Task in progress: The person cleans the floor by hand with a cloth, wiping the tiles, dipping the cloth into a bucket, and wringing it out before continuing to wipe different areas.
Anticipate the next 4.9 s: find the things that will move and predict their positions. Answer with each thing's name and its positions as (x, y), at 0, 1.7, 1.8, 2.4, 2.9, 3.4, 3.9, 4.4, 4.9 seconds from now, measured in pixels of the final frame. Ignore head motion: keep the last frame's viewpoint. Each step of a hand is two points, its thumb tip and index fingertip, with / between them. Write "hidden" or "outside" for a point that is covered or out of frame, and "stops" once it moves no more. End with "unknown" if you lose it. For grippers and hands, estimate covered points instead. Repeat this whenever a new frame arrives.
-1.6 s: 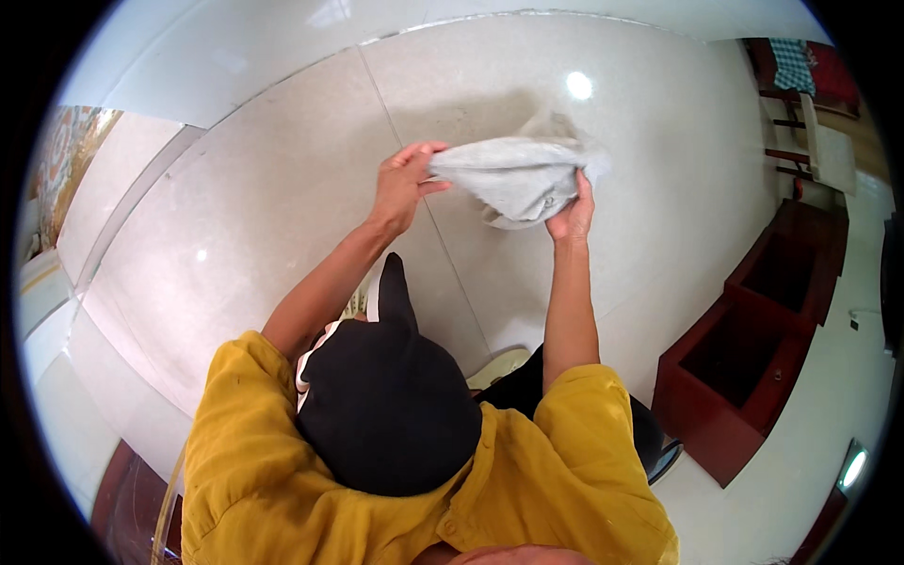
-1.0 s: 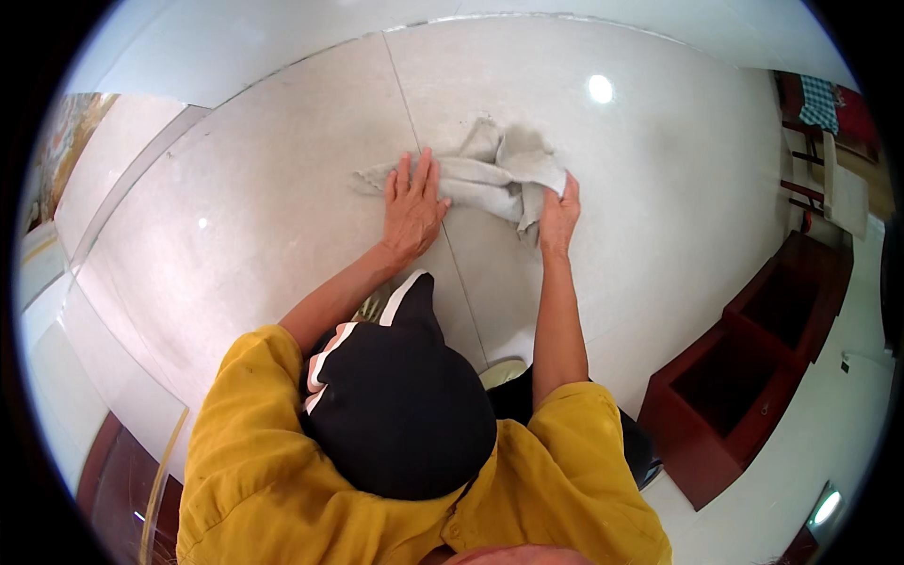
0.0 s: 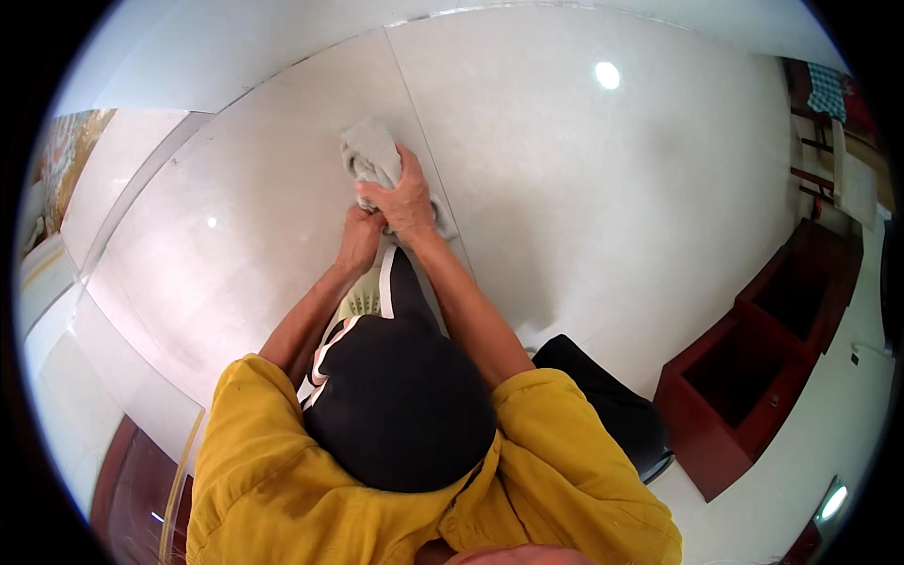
light grey cleaning cloth: (376, 162) (472, 211) (444, 228) (444, 83) (362, 77) (351, 99) (346, 131) (442, 141) (413, 139)
left hand: (391, 216)/(396, 199) (302, 198)/(288, 165) (302, 199)/(292, 166) (261, 190)/(230, 172) (326, 86)/(307, 63) (276, 107)/(273, 93) (292, 98)/(316, 76) (357, 97)/(380, 76) (282, 144)/(285, 132)
right hand: (365, 185)/(396, 142) (476, 205)/(505, 186) (443, 233)/(484, 219) (452, 67)/(477, 51) (371, 93)/(381, 60) (359, 86)/(373, 55) (352, 100)/(346, 97) (466, 118)/(428, 97) (416, 129)/(427, 112)

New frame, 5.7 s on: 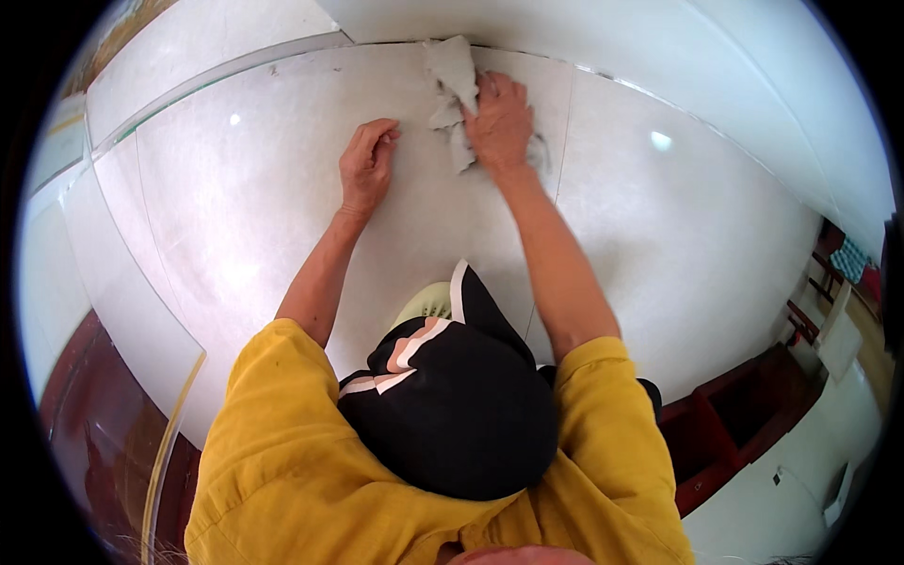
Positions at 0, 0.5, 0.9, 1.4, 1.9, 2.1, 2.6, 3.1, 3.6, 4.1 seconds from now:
light grey cleaning cloth: (460, 99) (439, 212) (668, 309) (659, 455) (612, 487) (605, 505) (629, 533) (616, 373) (609, 287) (571, 340)
left hand: (381, 139)/(391, 125) (355, 118)/(364, 102) (478, 115)/(492, 105) (484, 53)/(493, 48) (624, 16)/(626, 22) (660, 25)/(660, 34) outside/(612, 2) outside/(608, 0) (615, 20)/(609, 17) (559, 146)/(599, 117)
right hand: (461, 106)/(474, 83) (453, 185)/(444, 177) (684, 303)/(664, 279) (680, 464)/(677, 449) (613, 512)/(623, 499) (603, 534)/(605, 524) outside (612, 430)/(624, 417) (581, 255)/(600, 274) (568, 345)/(581, 356)

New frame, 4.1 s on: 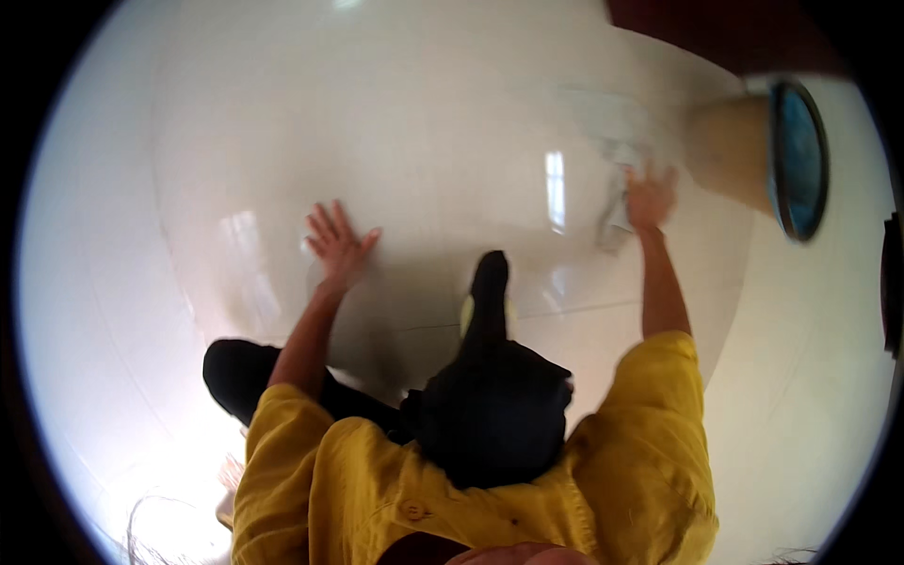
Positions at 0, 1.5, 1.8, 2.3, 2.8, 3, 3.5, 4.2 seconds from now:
light grey cleaning cloth: (619, 162) (410, 144) (514, 37) (366, 200) (354, 74) (284, 87) (257, 128) (275, 137)
left hand: (373, 231)/(331, 202) (323, 224)/(279, 239) (327, 220)/(281, 234) (312, 239)/(301, 216) (237, 94)/(305, 108) (244, 106)/(292, 109) (215, 107)/(251, 105) (235, 134)/(259, 131)
right hand: (624, 168)/(644, 147) (442, 138)/(421, 109) (513, 45)/(528, 19) (396, 256)/(384, 234) (329, 142)/(317, 103) (303, 219)/(269, 186) unknown

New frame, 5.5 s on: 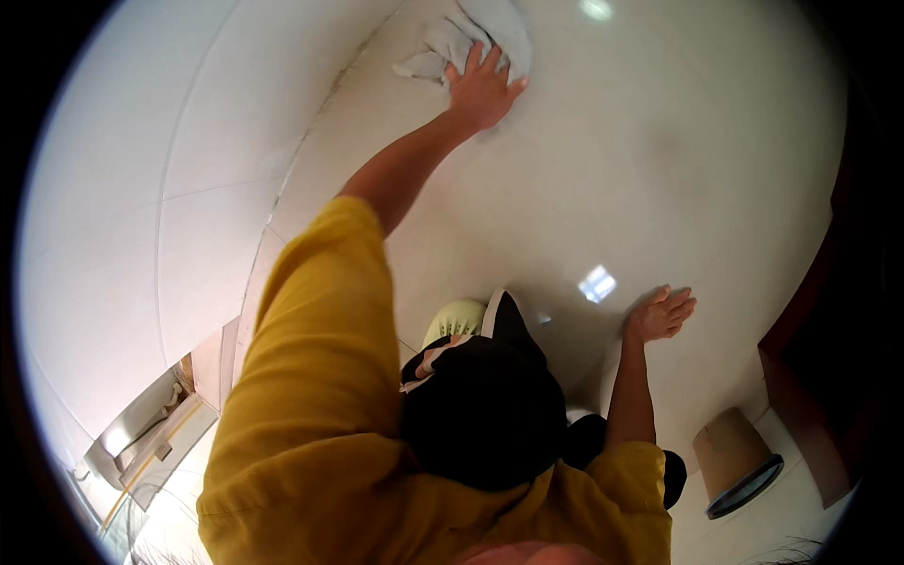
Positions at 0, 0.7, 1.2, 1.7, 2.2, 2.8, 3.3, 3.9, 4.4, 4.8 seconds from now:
light grey cleaning cloth: (472, 40) (452, 209) (609, 138) (563, 310) (619, 137) (597, 229) (664, 193) (624, 198) (584, 193) (641, 179)
left hand: (517, 88)/(503, 69) (472, 279)/(474, 255) (623, 207)/(617, 189) (537, 355)/(558, 350) (614, 175)/(627, 156) (594, 239)/(615, 220) (561, 107)/(591, 112) (472, 59)/(486, 64) (527, 207)/(507, 187) (622, 218)/(611, 209)
right hand: (667, 287)/(690, 292) (667, 287)/(689, 293) (665, 286)/(690, 292) (662, 286)/(689, 292) (659, 289)/(690, 291) (642, 221)/(624, 216) (805, 276)/(806, 266) (701, 245)/(733, 226) (570, 245)/(583, 198) (641, 221)/(654, 188)

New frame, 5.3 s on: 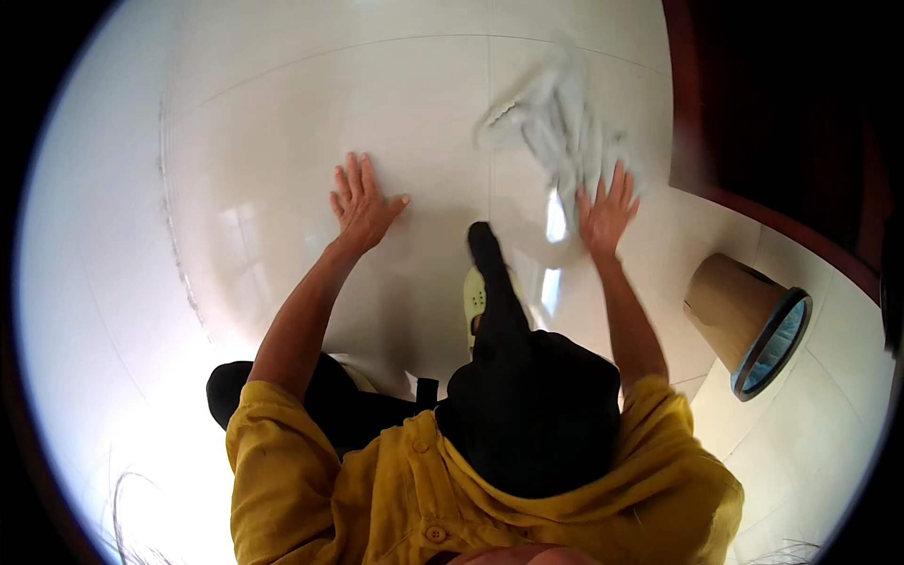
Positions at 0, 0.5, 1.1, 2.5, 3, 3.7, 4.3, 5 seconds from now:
light grey cleaning cloth: (562, 134) (580, 123) (435, 103) (403, 54) (413, 39) (298, 48) (208, 138) (328, 15)
left hand: (406, 200)/(363, 156) (410, 214)/(359, 167) (404, 216)/(358, 167) (240, 171)/(232, 148) (349, 128)/(347, 126) (266, 44)/(290, 42) (246, 163)/(215, 153) (345, 57)/(329, 16)
right hand: (580, 194)/(599, 175) (615, 128)/(628, 104) (448, 126)/(447, 89) (399, 34)/(389, 8) (409, 22)/outside (432, 16)/outside (531, 33)/(562, 15) (521, 73)/(539, 44)

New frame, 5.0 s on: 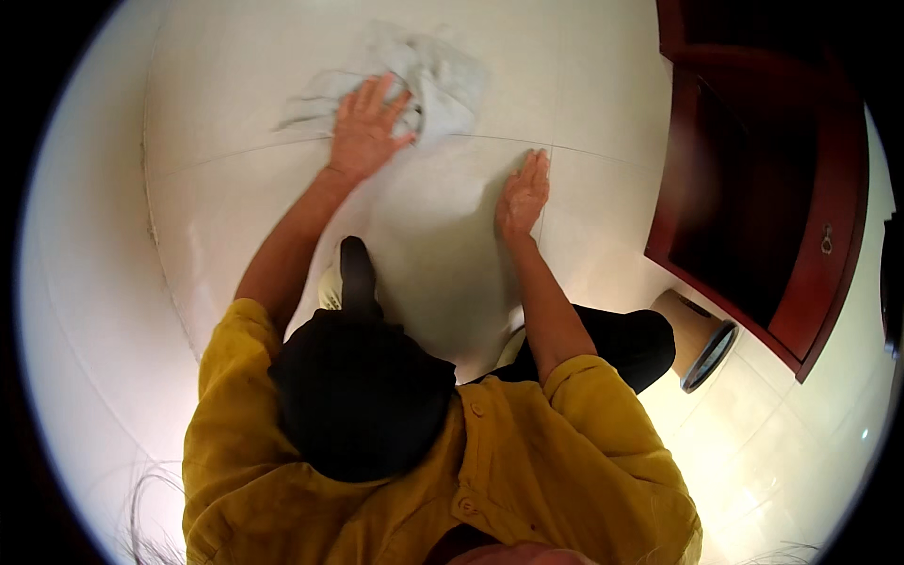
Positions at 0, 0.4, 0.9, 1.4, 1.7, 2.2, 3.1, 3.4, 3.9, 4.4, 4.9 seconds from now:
light grey cleaning cloth: (404, 90) (237, 83) (440, 170) (241, 222) (238, 200) (315, 17) (293, 74) (384, 127) (398, 148) (439, 121) (559, 17)
left hand: (408, 133)/(406, 93) (269, 91)/(240, 80) (450, 222)/(452, 184) (270, 270)/(241, 250) (254, 239)/(226, 220) outside (312, 116)/(292, 91) (375, 142)/(366, 130) (370, 133)/(402, 136) (267, 119)/(280, 123) (354, 169)/(355, 177)
right hand: (521, 173)/(537, 153) (502, 176)/(526, 156) (515, 178)/(531, 154) (512, 164)/(538, 150) (498, 107)/(530, 98) unknown

